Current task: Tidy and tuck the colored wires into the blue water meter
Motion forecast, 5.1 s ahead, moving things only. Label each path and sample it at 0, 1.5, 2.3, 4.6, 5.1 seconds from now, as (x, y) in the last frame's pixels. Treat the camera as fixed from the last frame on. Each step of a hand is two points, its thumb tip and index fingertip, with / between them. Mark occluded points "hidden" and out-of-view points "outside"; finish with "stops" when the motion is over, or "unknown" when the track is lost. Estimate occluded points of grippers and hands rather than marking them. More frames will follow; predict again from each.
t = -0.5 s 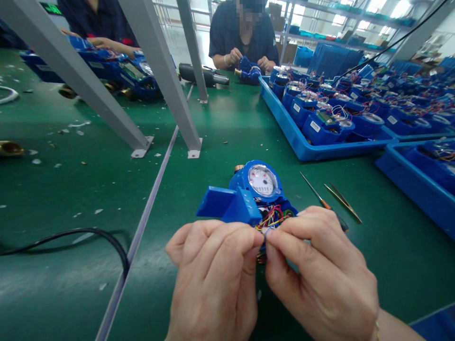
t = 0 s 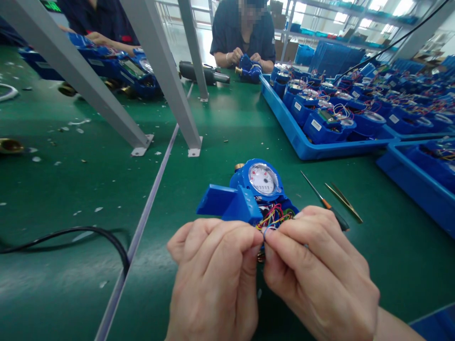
blue water meter: (261, 205) (257, 209) (258, 208) (245, 204) (245, 204)
blue plastic meter cover: (229, 204) (229, 204) (214, 216) (195, 201) (192, 199)
bundle of colored wires: (270, 220) (270, 228) (268, 218) (248, 213) (248, 213)
right hand: (273, 243)/(263, 247) (286, 207)/(280, 217) (263, 241)/(271, 213) unknown

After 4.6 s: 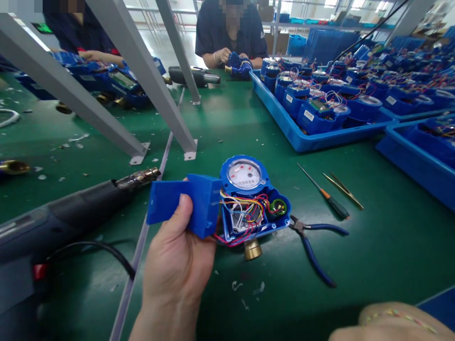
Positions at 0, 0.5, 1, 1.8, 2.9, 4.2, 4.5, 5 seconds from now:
blue plastic meter cover: (186, 204) (182, 201) (170, 202) (145, 207) (154, 203) (164, 201) (163, 202) (161, 206)
bundle of colored wires: (242, 210) (242, 210) (242, 210) (242, 210) (237, 195) (233, 207) (236, 204) (235, 204)
left hand: (189, 199)/(193, 184) (183, 197)/(196, 190) (176, 197)/(188, 193) (156, 195)/(152, 178) (163, 193)/(164, 175) (178, 203)/(176, 192) (179, 202)/(178, 188) (177, 200)/(177, 183)

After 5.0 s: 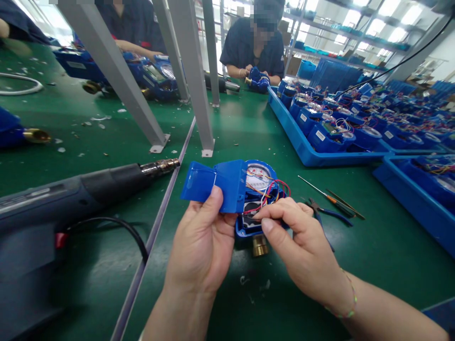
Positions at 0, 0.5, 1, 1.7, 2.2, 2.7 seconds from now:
right hand: (267, 221)/(256, 224) (268, 223)/(256, 231) (265, 225)/(255, 231) (258, 227)/(257, 229) (253, 229)/(260, 233) (261, 229)/(269, 240)

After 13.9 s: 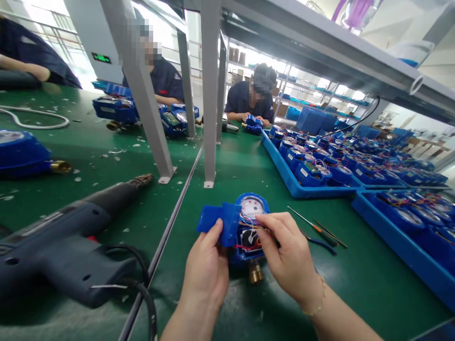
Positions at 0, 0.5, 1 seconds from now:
bundle of colored wires: (249, 228) (258, 227) (258, 228)
left hand: (224, 221)/(224, 217) (247, 236)/(247, 226) unknown
right hand: (265, 233)/(255, 221) (270, 235)/(264, 237) (270, 237)/(266, 240)

